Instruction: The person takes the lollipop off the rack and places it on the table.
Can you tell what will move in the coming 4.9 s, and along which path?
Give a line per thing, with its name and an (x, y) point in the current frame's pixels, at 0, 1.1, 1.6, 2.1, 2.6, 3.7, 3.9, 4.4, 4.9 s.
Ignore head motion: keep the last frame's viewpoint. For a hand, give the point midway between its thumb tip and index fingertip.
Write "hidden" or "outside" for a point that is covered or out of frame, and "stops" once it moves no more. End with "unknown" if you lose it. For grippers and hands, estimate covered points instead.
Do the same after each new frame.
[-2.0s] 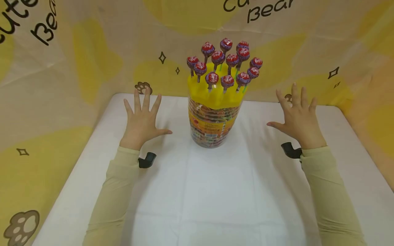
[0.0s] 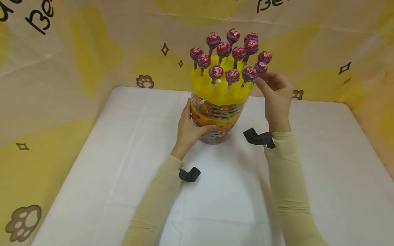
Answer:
red and purple lollipop with green stick: (265, 58) (279, 57) (280, 79) (263, 97) (251, 111) (244, 120) stops
right hand: (256, 73) (263, 71) (265, 90) (254, 108) (249, 122) (244, 129) stops

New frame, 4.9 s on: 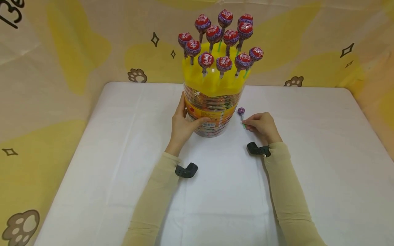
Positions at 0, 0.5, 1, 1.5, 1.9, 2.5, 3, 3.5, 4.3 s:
right hand: (243, 123) (245, 115) (251, 102) (253, 88) (251, 75) (249, 70) (245, 69) (244, 67) (249, 63)

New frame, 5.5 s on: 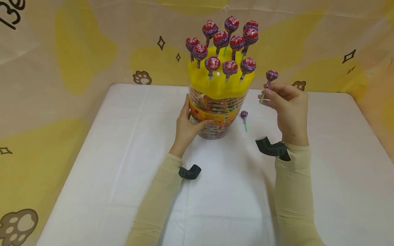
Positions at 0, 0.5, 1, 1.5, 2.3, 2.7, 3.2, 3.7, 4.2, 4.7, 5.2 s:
red and purple lollipop with green stick: (271, 77) (265, 92) (260, 101) (255, 111) (250, 115) stops
right hand: (264, 87) (260, 100) (256, 108) (253, 119) (251, 120) (252, 121) (255, 111) (257, 95) (260, 68) (251, 50) (246, 47)

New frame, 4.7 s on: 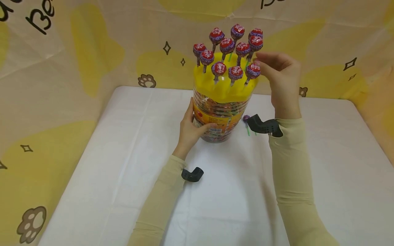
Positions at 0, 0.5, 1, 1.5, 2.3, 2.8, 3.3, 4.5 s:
red and purple lollipop with yellow stick: (255, 33) (255, 33) (254, 34) (264, 31) (281, 57) (272, 81) (266, 105) (261, 119)
right hand: (255, 56) (251, 53) (251, 52) (254, 46) (268, 70) (264, 90) (262, 113) (261, 126)

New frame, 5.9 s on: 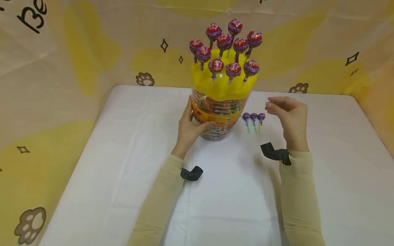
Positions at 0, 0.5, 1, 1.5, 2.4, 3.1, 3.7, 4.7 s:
red and purple lollipop with green stick: (254, 40) (254, 40) (254, 40) (252, 39) (265, 35) (283, 59) (283, 82) (277, 104)
right hand: (267, 100) (263, 78) (251, 62) (247, 54) (253, 50) (270, 72) (273, 93) (271, 113)

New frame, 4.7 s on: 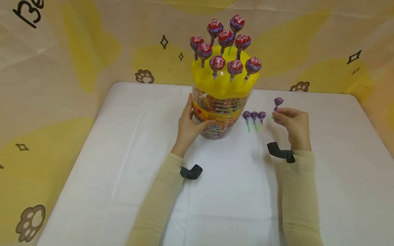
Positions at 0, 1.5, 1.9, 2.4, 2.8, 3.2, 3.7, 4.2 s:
red and purple lollipop with green stick: (278, 103) (271, 117) stops
red and purple lollipop with yellow stick: (253, 66) (253, 66) (253, 66) (253, 66) (251, 65) (251, 66) (278, 57) (290, 94)
right hand: (272, 112) (268, 124) (268, 110) (260, 85) (246, 75) (251, 75) (264, 64) (281, 99)

